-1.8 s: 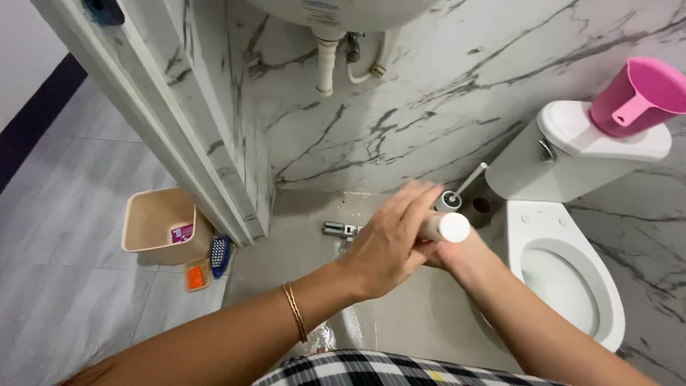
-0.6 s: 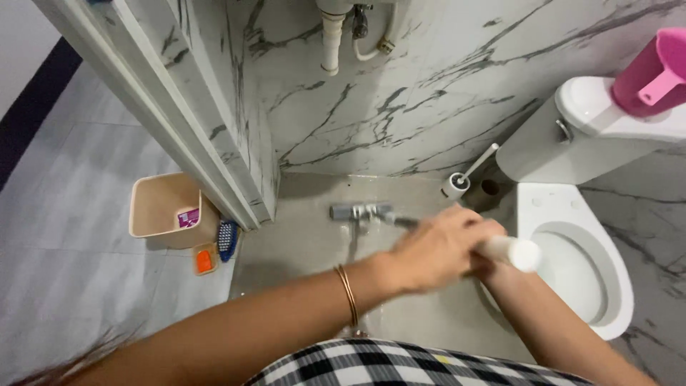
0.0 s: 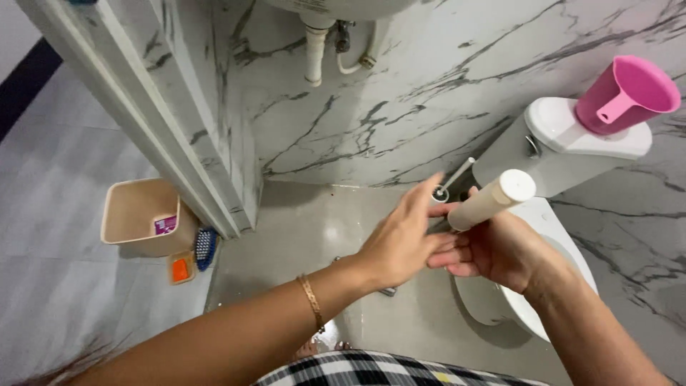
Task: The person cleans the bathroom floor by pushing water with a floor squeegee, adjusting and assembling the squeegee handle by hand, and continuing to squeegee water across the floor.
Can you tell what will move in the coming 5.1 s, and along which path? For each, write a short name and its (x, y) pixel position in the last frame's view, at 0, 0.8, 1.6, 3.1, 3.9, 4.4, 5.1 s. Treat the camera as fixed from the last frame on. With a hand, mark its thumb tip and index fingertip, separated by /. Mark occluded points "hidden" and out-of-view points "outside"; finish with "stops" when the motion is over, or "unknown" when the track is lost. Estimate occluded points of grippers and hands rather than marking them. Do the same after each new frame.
long-handled floor squeegee with white grip: (442, 225) (422, 180) (406, 125) (396, 201) (498, 263) (427, 193) (461, 244)
left hand: (448, 232)/(441, 184) (409, 139)/(437, 166) (422, 161)/(419, 129) (394, 217)/(401, 204) (488, 279)/(502, 274) (419, 205)/(426, 200) (459, 258)/(462, 247)
right hand: (468, 193)/(436, 217) (460, 141)/(447, 155) (460, 84)/(452, 81) (435, 201)/(434, 203) (567, 219)/(566, 225) (473, 191)/(466, 195) (508, 216)/(503, 219)

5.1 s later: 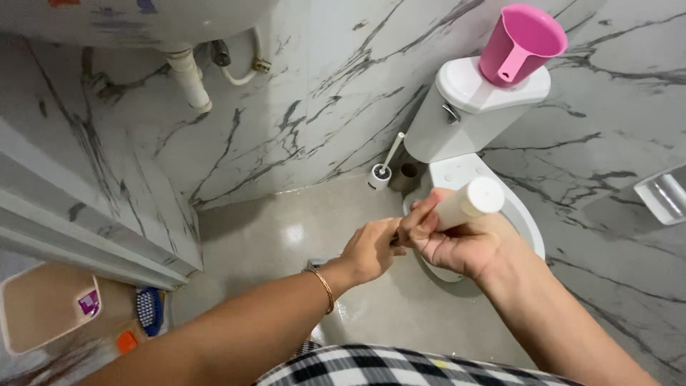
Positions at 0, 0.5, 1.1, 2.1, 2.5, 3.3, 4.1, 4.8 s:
long-handled floor squeegee with white grip: (399, 236) (376, 171) (425, 239) (496, 195) (458, 240) (453, 252) (403, 203) (546, 298)
left hand: (404, 248)/(403, 236) (382, 186)/(385, 169) (430, 274)/(442, 230) (491, 202)/(492, 176) (467, 264)/(482, 225) (496, 296)/(500, 285) (412, 230)/(425, 195) (538, 313)/(573, 281)
right hand: (431, 198)/(427, 202) (408, 149)/(403, 155) (478, 237)/(464, 242) (539, 160)/(540, 166) (508, 254)/(492, 253) (492, 286)/(495, 287) (426, 200)/(431, 201) (607, 255)/(596, 262)

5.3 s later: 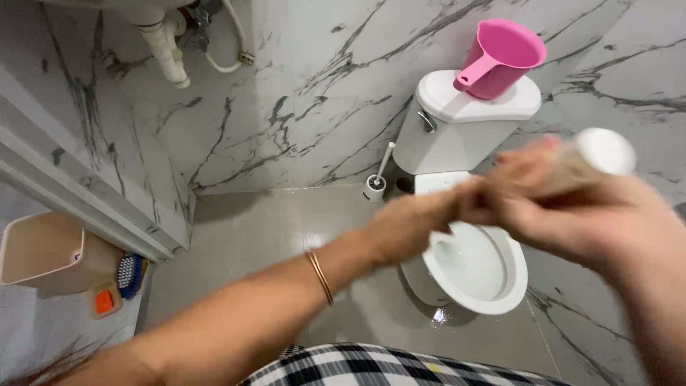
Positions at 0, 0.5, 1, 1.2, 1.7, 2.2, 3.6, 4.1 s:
long-handled floor squeegee with white grip: (456, 209) (375, 254) (363, 233) (360, 242) (359, 256) (363, 280) (338, 223) (302, 199)
left hand: (434, 231)/(468, 180) (385, 291)/(390, 214) (387, 278)/(407, 237) (389, 305)/(412, 262) (382, 313)/(406, 280) (402, 346)/(427, 308) (359, 247)/(379, 208) (286, 229)/(297, 183)
right hand: (511, 167)/(499, 164) (418, 261)/(407, 266) (395, 240)/(399, 241) (406, 277)/(401, 271) (397, 297)/(395, 297) (412, 313)/(412, 310) (380, 198)/(382, 199) (325, 188)/(326, 192)

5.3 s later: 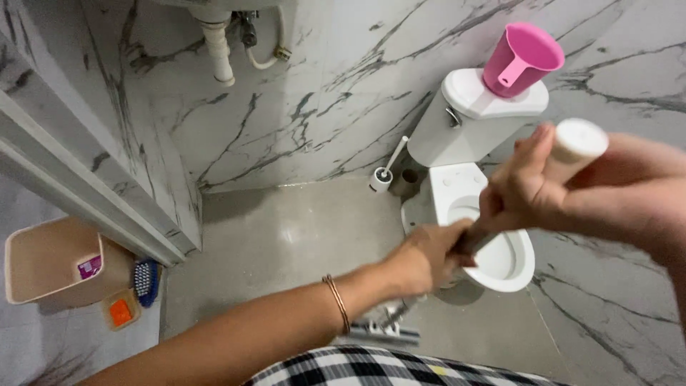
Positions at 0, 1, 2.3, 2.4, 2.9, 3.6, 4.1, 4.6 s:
long-handled floor squeegee with white grip: (469, 240) (321, 264) (300, 198) (296, 209) (405, 257) (418, 205) (315, 239) (315, 255)
left hand: (470, 259)/(473, 236) (350, 313)/(365, 305) (316, 208)/(320, 195) (302, 226)/(315, 214) (412, 272)/(414, 252) (406, 225)/(431, 201) (343, 275)/(359, 259) (348, 302)/(366, 288)
right hand: (537, 156)/(504, 170) (361, 304)/(352, 291) (310, 193)/(309, 189) (304, 208)/(304, 208) (454, 218)/(438, 224) (491, 124)/(473, 146) (357, 259)/(348, 264) (361, 307)/(350, 285)

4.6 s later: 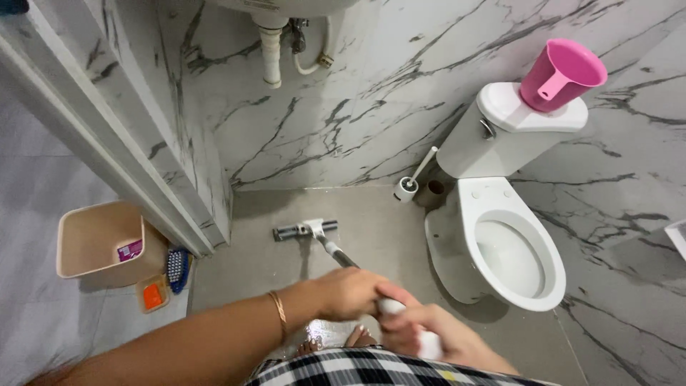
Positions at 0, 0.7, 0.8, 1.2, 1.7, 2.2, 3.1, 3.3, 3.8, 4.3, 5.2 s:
long-handled floor squeegee with white grip: (348, 264) (341, 283) (322, 260) (323, 271) (309, 245) (327, 257) (459, 260) (461, 252) (505, 277) (491, 246) (491, 250)
left hand: (380, 314)/(398, 300) (375, 334)/(395, 318) (344, 304)/(363, 299) (356, 318)/(366, 309) (334, 278)/(344, 271) (355, 300)/(367, 292) (488, 292)/(494, 295) (481, 284)/(492, 273) (563, 322)/(590, 318) (511, 277)/(534, 262) (519, 277)/(521, 277)
right hand: (395, 320)/(382, 297) (397, 337)/(384, 327) (347, 315)/(347, 303) (352, 321)/(348, 301) (332, 282)/(335, 280) (378, 313)/(363, 297) (525, 317)/(515, 298) (523, 294)/(515, 280) (556, 319)/(550, 310) (556, 274)/(540, 259) (543, 283)/(538, 277)

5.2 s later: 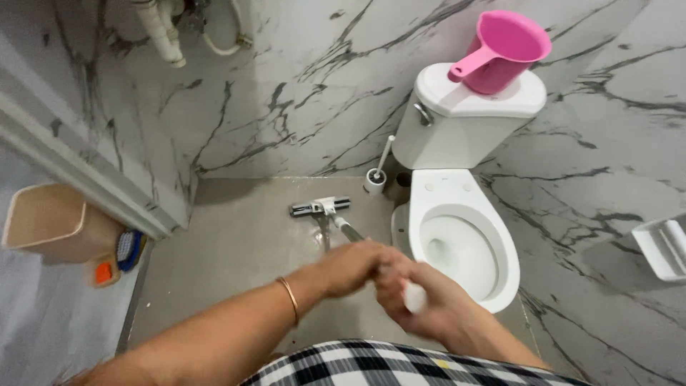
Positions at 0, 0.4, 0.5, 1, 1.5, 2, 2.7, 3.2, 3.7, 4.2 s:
long-handled floor squeegee with white grip: (354, 236) (349, 246) (351, 230) (368, 220) (391, 216) (448, 247) (505, 254) (544, 280) (436, 236) (503, 246)
left hand: (384, 268)/(392, 269) (371, 287)/(387, 279) (373, 264)/(387, 255) (387, 260)/(397, 249) (405, 256)/(408, 247) (471, 289)/(473, 270) (525, 282)/(532, 265) (564, 295)/(565, 274) (541, 271)/(494, 230) (661, 259)/(645, 217)
right hand: (392, 274)/(392, 268) (378, 286)/(376, 287) (382, 265)/(380, 261) (413, 253)/(407, 239) (438, 245)/(434, 233) (507, 281)/(492, 271) (575, 278)/(555, 269) (606, 288)/(588, 284) (466, 227)/(454, 221) (580, 250)/(567, 244)

